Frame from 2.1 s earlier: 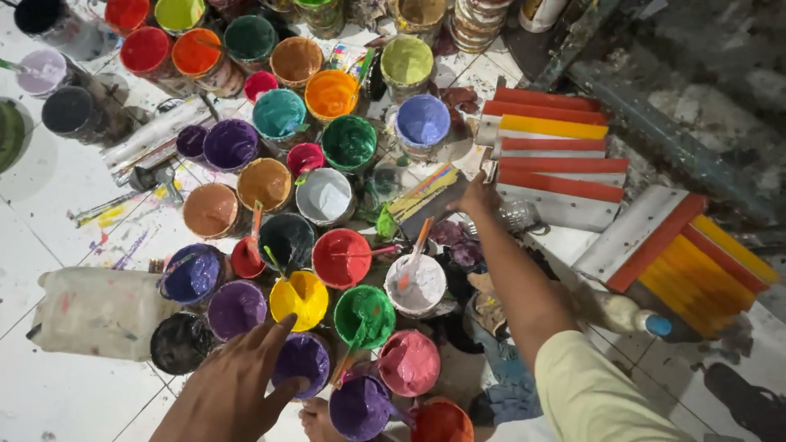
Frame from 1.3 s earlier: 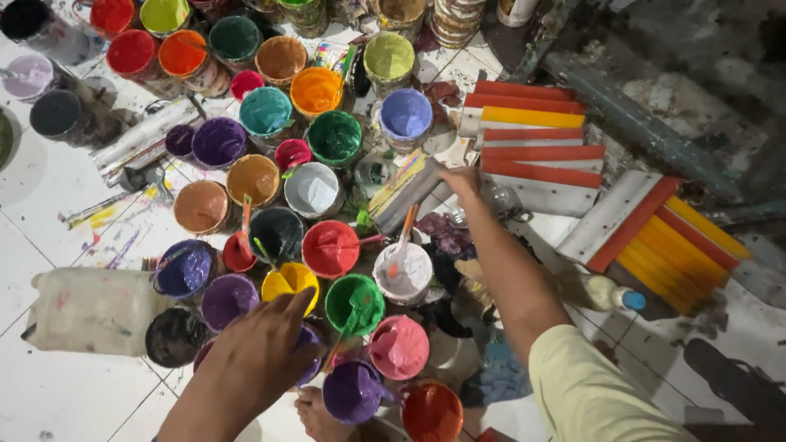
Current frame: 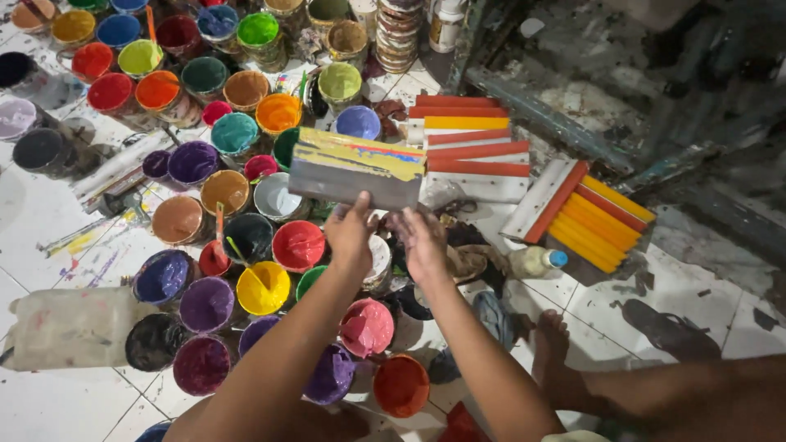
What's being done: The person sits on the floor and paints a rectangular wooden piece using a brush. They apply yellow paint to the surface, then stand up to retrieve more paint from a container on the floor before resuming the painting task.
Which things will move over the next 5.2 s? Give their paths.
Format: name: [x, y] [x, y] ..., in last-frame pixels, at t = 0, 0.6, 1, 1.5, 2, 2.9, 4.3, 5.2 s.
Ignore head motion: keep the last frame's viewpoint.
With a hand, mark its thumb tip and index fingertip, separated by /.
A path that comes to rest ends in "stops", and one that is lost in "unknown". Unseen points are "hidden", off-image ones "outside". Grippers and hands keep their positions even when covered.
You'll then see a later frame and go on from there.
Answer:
paint-smeared grey squeegee: [357, 169] [259, 147] [280, 161] [283, 147] [342, 121] [409, 194] [435, 206] [432, 209]
small white and red scraper card: hidden [410, 161] [410, 161] [411, 144] [530, 157] [542, 210] [582, 193] [563, 207]
left hand: [367, 186]/[361, 199] [266, 176]/[263, 175] [276, 185]/[270, 188] [281, 170]/[276, 169] [327, 159]/[327, 154] [391, 221]/[392, 207] [418, 235]/[416, 219] [416, 234]/[414, 221]
right hand: [404, 207]/[413, 211] [423, 171]/[419, 173] [419, 171]/[421, 176] [410, 145]/[415, 137] [539, 161]/[549, 129] [543, 214]/[550, 193] [585, 211]/[594, 183] [557, 225]/[574, 203]

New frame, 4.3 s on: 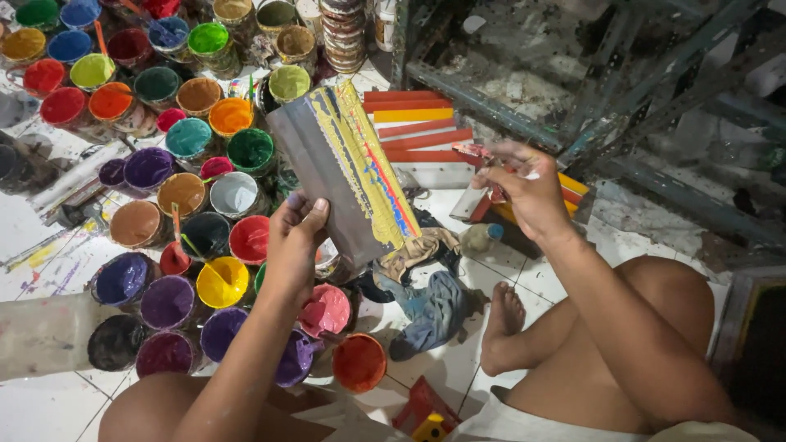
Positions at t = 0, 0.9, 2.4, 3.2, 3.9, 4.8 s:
small white and red scraper card: [474, 155] [466, 171] [461, 196] [460, 191] [465, 171] [471, 163]
right hand: [479, 171]/[483, 145] [463, 188]/[478, 168] [459, 195]/[434, 168] [452, 212]/[441, 164] [465, 187]/[458, 151] [473, 181]/[476, 159]

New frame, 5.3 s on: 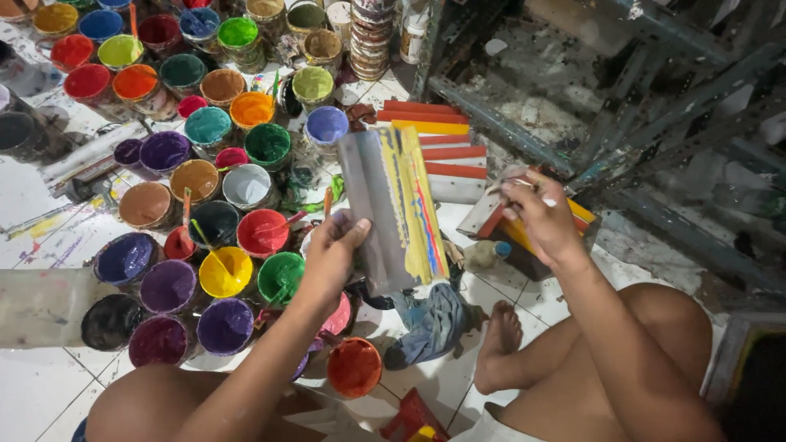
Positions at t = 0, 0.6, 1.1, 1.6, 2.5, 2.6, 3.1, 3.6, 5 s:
paint-smeared grey squeegee: [392, 210] [411, 228] [410, 227] [417, 246] [418, 247] [418, 247] [414, 244] [408, 241] [401, 233]
small white and red scraper card: [504, 185] [499, 194] [504, 193] [501, 181] [470, 185] [468, 185] [462, 186] [456, 194] [443, 214]
left hand: [371, 224]/[373, 220] [390, 234]/[393, 236] [393, 233]/[394, 243] [396, 240]/[393, 255] [391, 246]/[386, 261] [392, 244]/[386, 259] [386, 244]/[383, 257] [384, 241]/[380, 255] [375, 235]/[367, 253]
right hand: [505, 187]/[504, 178] [498, 192]/[492, 168] [490, 194]/[506, 185] [487, 188]/[484, 178] [476, 183]/[476, 178] [474, 184]/[475, 177] [470, 183]/[471, 180] [465, 192]/[463, 188] [451, 216]/[450, 207]

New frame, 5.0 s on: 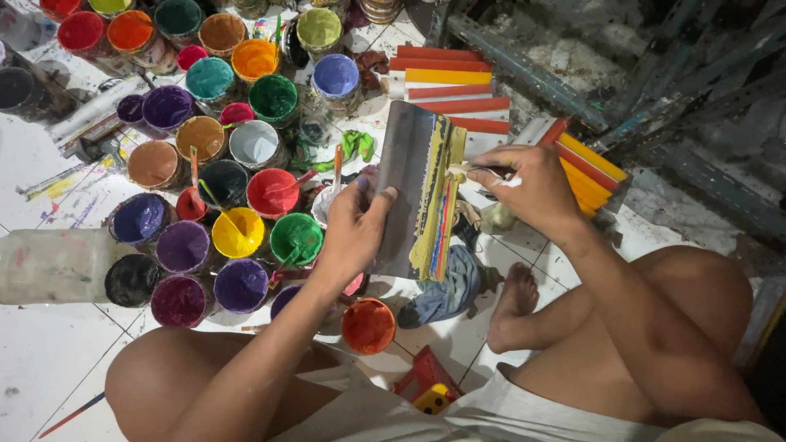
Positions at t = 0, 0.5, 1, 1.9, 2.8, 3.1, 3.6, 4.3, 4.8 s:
paint-smeared grey squeegee: [418, 192] [411, 188] [406, 184] [397, 176] [394, 173] [422, 198] [428, 215] stops
small white and red scraper card: [464, 171] [455, 184] [447, 197] [440, 219] [455, 223] [484, 163] [487, 141] [479, 147] [470, 154]
left hand: [390, 194]/[382, 213] [383, 188]/[381, 205] [380, 183]/[376, 204] [368, 172]/[366, 192] [369, 171]/[367, 189] [394, 192]/[389, 210] [410, 206]/[408, 226] [404, 204]/[406, 220] [403, 206]/[406, 222]
right hand: [473, 173]/[472, 162] [463, 187]/[461, 175] [456, 197]/[452, 189] [447, 216]/[446, 209] [469, 229]/[468, 214] [491, 176]/[496, 157] [487, 158]/[496, 131] [484, 159]/[493, 146] [477, 153]/[487, 144]

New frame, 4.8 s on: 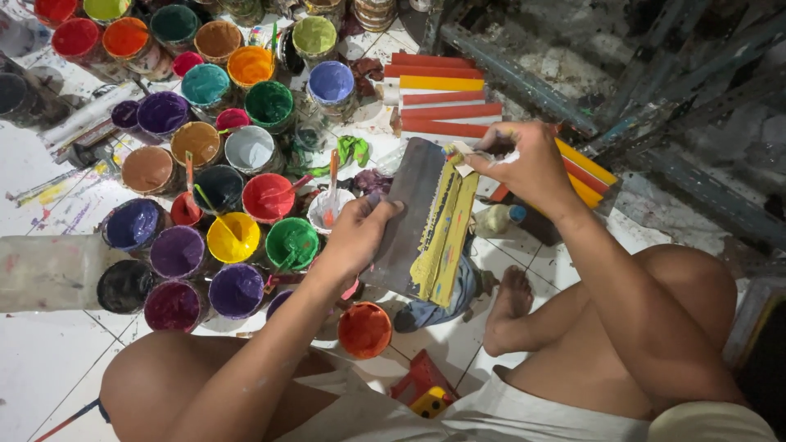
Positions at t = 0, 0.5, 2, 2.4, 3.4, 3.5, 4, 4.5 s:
paint-smeared grey squeegee: [422, 221] [419, 218] [410, 205] [408, 206] [406, 198] [411, 198] [419, 198] [407, 196]
small white and red scraper card: [463, 158] [457, 166] [430, 207] [425, 221] [429, 233] [445, 208] [480, 141] [494, 126]
left hand: [398, 210]/[400, 225] [399, 207]/[405, 218] [393, 190]/[391, 200] [395, 190]/[386, 196] [395, 185]/[388, 191] [394, 187]/[389, 192] [401, 187]/[399, 191] [381, 191]/[388, 198]
right hand: [470, 157]/[479, 149] [465, 167]/[472, 158] [438, 209]/[447, 200] [437, 219]/[443, 211] [439, 240]/[444, 230] [456, 220]/[463, 208] [481, 154]/[490, 142] [500, 134]/[507, 125]

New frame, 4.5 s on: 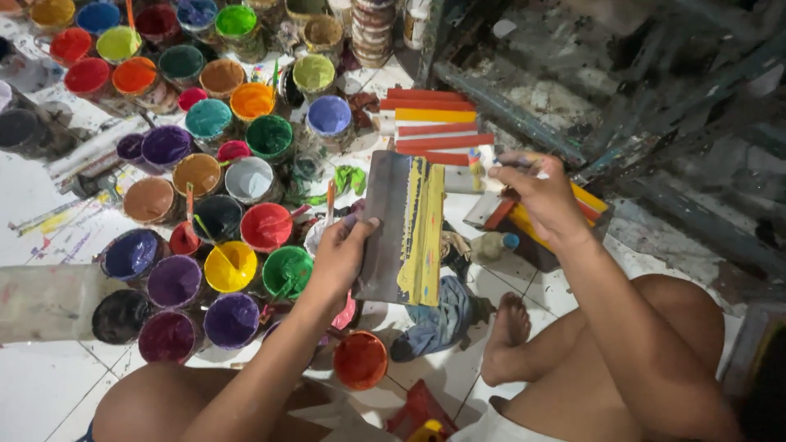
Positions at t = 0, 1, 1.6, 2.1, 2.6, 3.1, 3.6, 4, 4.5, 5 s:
paint-smeared grey squeegee: [400, 228] [397, 228] [403, 239] [399, 233] [397, 230] [397, 225] [400, 222] [400, 219] [397, 217] [395, 212]
small white and red scraper card: [484, 161] [485, 146] [475, 149] [470, 154] [459, 163] [452, 169] [450, 181] [443, 193] [435, 215] [427, 231]
left hand: [375, 224]/[382, 231] [376, 220]/[382, 246] [381, 224]/[383, 247] [384, 224]/[386, 250] [382, 222]/[387, 247] [384, 218]/[391, 245] [380, 220]/[389, 243] [378, 219]/[386, 242] [379, 216]/[386, 238] [379, 206]/[374, 229]
right hand: [490, 168]/[496, 159] [486, 161]/[499, 145] [482, 160]/[489, 144] [478, 162]/[485, 148] [467, 172]/[474, 160] [459, 179]/[468, 168] [456, 192]/[463, 180] [448, 204]/[457, 192] [445, 225]/[453, 212] [445, 239]/[452, 228]

